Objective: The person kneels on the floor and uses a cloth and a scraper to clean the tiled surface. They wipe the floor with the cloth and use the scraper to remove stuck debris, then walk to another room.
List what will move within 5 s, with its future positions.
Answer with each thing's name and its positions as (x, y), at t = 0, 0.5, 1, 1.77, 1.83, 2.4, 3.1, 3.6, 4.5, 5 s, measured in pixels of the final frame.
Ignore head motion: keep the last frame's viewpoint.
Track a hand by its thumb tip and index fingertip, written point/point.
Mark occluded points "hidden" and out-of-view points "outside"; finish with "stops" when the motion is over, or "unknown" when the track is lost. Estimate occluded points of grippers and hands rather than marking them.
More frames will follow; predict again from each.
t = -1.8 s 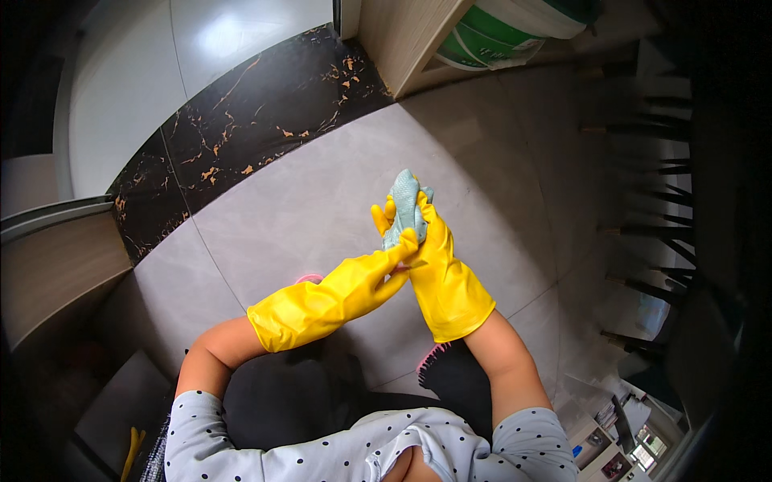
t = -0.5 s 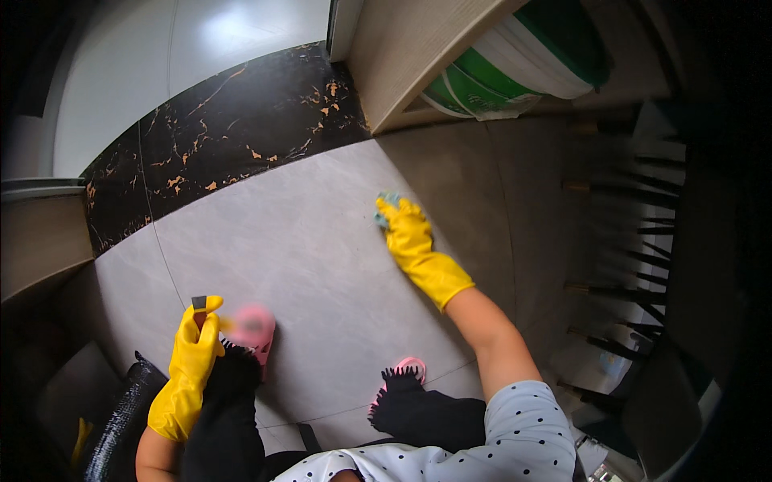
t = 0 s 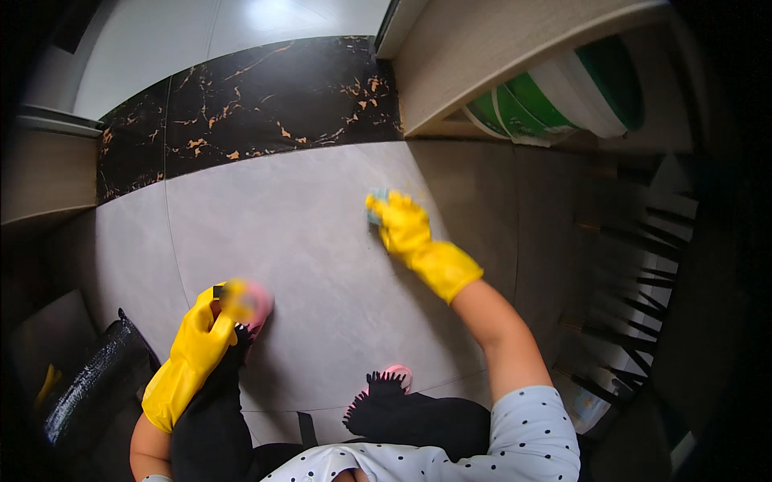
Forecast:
light blue cloth: (380, 205) (363, 186) (302, 190) (312, 256) (344, 270) (379, 274) (374, 261) (394, 279) (393, 281) (349, 172)
red-handled metal scraper: (218, 300) (200, 303) (210, 306) (207, 307) (209, 307) (226, 309) (249, 306) (322, 262) (326, 245) (342, 306)
left hand: (231, 305)/(234, 289) (212, 308)/(216, 291) (221, 310)/(226, 294) (223, 313)/(227, 299) (221, 315)/(225, 300) (237, 319)/(240, 302) (262, 322)/(268, 311) (323, 258)/(341, 287) (326, 241)/(344, 269) (348, 311)/(347, 336)
right hand: (384, 215)/(372, 202) (368, 194)/(356, 188) (298, 197)/(292, 194) (310, 254)/(304, 251) (340, 276)/(334, 273) (379, 296)/(375, 296) (370, 270)/(367, 266) (402, 292)/(384, 276) (399, 298)/(382, 279) (339, 174)/(332, 172)

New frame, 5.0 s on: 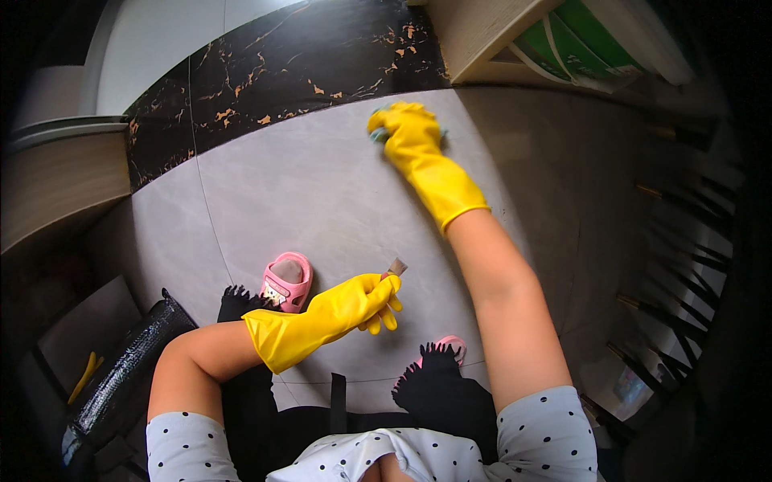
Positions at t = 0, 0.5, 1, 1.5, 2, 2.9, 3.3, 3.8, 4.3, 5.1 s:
light blue cloth: (392, 127) (431, 200) (434, 233) (432, 213) (411, 158) (455, 230) (467, 234) (548, 215) (514, 253) (596, 212)
red-handled metal scraper: (391, 274) (327, 277) (359, 289) (360, 286) (349, 274) (358, 264) (361, 247) (373, 245) (374, 221) hidden
left hand: (397, 279)/(396, 305) (332, 288)/(340, 305) (366, 299)/(369, 315) (370, 295)/(371, 316) (357, 282)/(365, 303) (372, 275)/(371, 289) (375, 259)/(375, 276) (385, 261)/(384, 275) (385, 237)/(385, 248) (492, 142)/(493, 132)
right hand: (381, 130)/(373, 128) (432, 199)/(421, 198) (429, 242)/(421, 238) (430, 214)/(421, 210) (406, 167)/(401, 161) (454, 241)/(451, 222) (463, 239)/(465, 221) (511, 222)/(521, 204) (489, 250)/(494, 233) (592, 211)/(600, 205)

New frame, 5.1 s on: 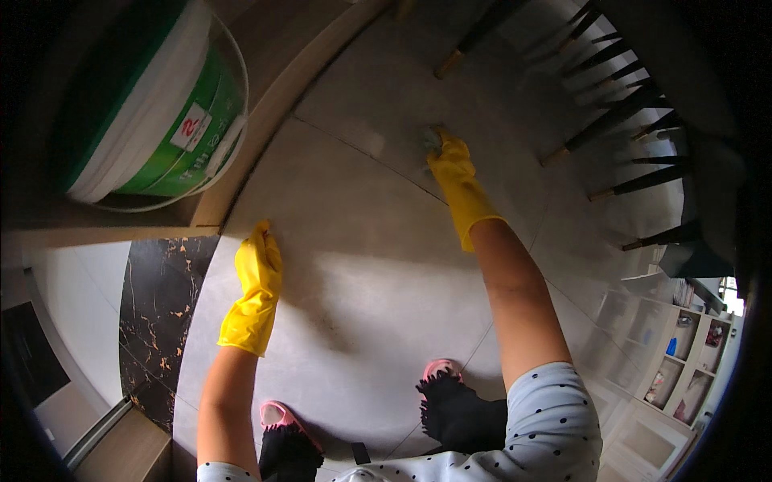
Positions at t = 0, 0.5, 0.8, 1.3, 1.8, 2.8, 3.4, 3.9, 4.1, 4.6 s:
light blue cloth: (433, 140) (323, 276) (323, 208) (286, 157) (278, 168) (290, 157) (298, 273) (263, 259) (301, 297) (320, 238)
red-handled metal scraper: hidden hidden (266, 241) (268, 242) (268, 241) (267, 241) (195, 324) (201, 330) (205, 325) (212, 328)
left hand: (270, 235)/(269, 224) (275, 236)/(272, 222) (271, 241)/(267, 228) (273, 241)/(266, 226) (271, 242)/(264, 226) (272, 242)/(265, 226) (205, 322)/(205, 306) (212, 329)/(213, 313) (217, 325)/(217, 308) (227, 332)/(226, 313)
right hand: (427, 146)/(432, 129) (322, 290)/(311, 279) (325, 225)/(316, 204) (277, 176)/(266, 155) (271, 184)/(262, 166) (278, 165)/(272, 157) (306, 282)/(286, 273) (266, 267)/(260, 265) (302, 312)/(295, 308) (322, 253)/(312, 237)

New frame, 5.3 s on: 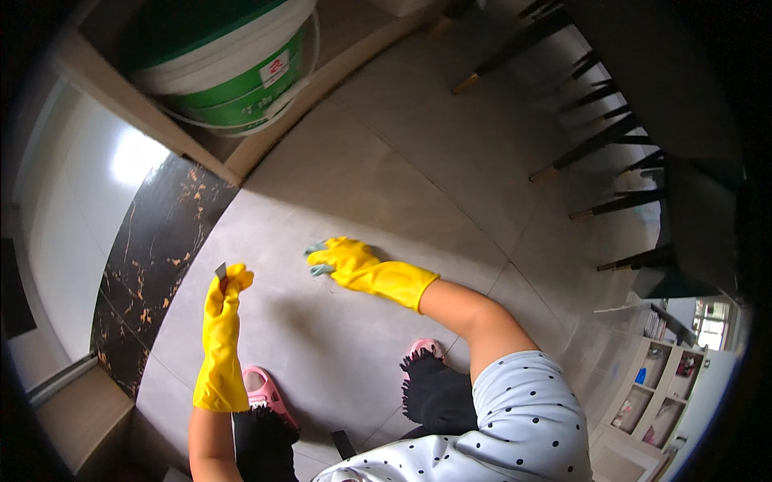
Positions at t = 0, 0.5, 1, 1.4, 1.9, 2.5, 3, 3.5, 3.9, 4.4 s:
light blue cloth: (323, 257) (313, 280) (382, 242) (405, 264) (401, 323) (387, 258) (259, 235) (353, 269) (359, 284) (333, 234)
red-handled metal scraper: (223, 278) (197, 275) (242, 327) (247, 322) (255, 329) (260, 341) (273, 338) (265, 320) (297, 323) (300, 327)
left hand: (234, 283)/(238, 269) (207, 287)/(217, 274) (260, 323)/(271, 324) (269, 322)/(278, 323) (272, 331)/(282, 328) (257, 347)/(259, 341) (269, 348)/(276, 343) (277, 331)/(283, 332) (300, 330)/(309, 334) (302, 333)/(312, 339)
right hand: (316, 267)/(309, 260) (310, 298)/(301, 297) (383, 257)/(373, 240) (403, 276)/(400, 257) (394, 325)/(403, 315) (375, 271)/(375, 253) (260, 246)/(251, 241) (347, 275)/(344, 254) (353, 302)/(352, 282) (332, 246)/(327, 231)

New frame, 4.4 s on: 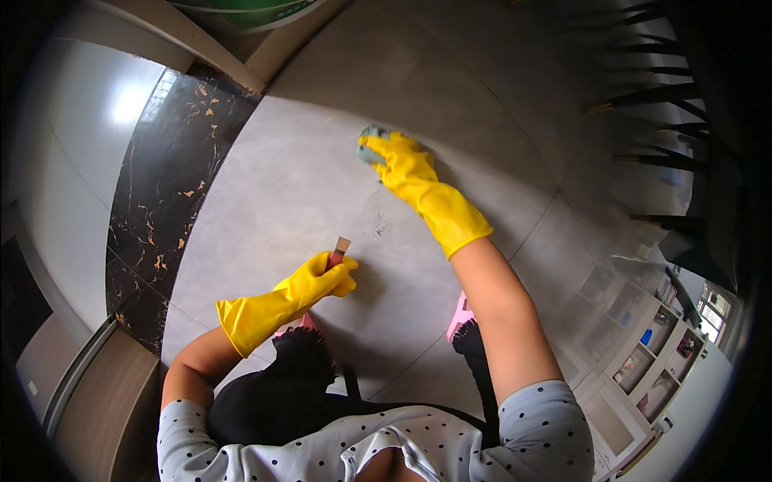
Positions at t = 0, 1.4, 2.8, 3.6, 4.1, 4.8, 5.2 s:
light blue cloth: (375, 145) (398, 169) (382, 214) (394, 212) (395, 236) (377, 254) (366, 257)
red-handled metal scraper: (339, 253) (374, 240) hidden (373, 219) (314, 209) (297, 209) (291, 214)
left hand: (343, 261)/(353, 266) (375, 242)/(390, 254) (372, 263)/(365, 257) (365, 271)/(362, 256) (333, 227)/(346, 220) (324, 224)/(329, 214) (320, 225)/(328, 214)
right hand: (374, 158)/(368, 141) (399, 185)/(388, 162) (383, 218)/(372, 211) (384, 209)/(392, 203) (411, 221)/(395, 216) (377, 225)/(346, 223) (370, 231)/(352, 236)

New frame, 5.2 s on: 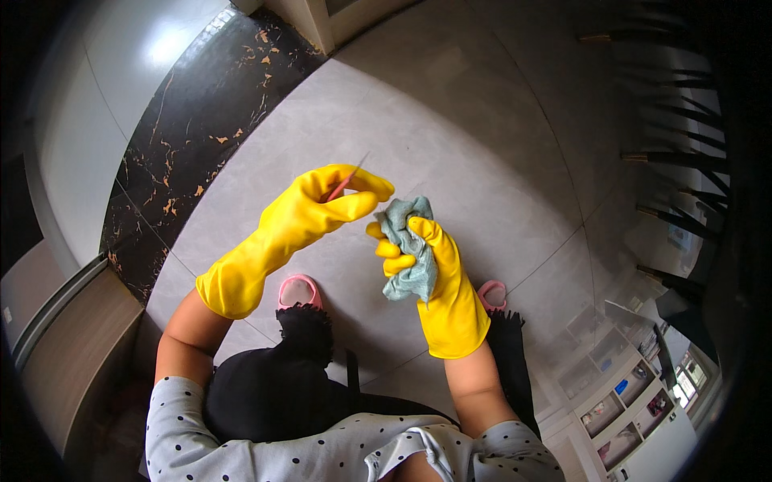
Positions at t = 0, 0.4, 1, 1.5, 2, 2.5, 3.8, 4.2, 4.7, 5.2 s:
light blue cloth: (409, 246) (419, 210) (395, 239) (406, 214) (465, 162) (408, 198) (432, 213) (419, 219) (443, 241) (440, 253)
red-handled metal scraper: (345, 182) (368, 218) (349, 178) (342, 181) (324, 186) (318, 186) (298, 207) (308, 205) (318, 208) (317, 215)
left hand: (375, 201)/(382, 192) (376, 229)/(370, 225) (366, 195)/(361, 205) (368, 194)/(374, 198) (351, 195)/(360, 205) (342, 195)/(349, 206) (311, 213)/(329, 212) (322, 213)/(338, 215) (332, 219)/(347, 221) (329, 225)/(345, 230)
right hand: (421, 220)/(399, 221) (433, 195)/(423, 179) (402, 216)/(377, 216) (414, 198)/(393, 198) (457, 155)/(457, 150) (411, 210)/(402, 197) (435, 216)/(424, 207) (423, 228)/(419, 216) (440, 245)/(438, 238) (431, 253)/(441, 246)

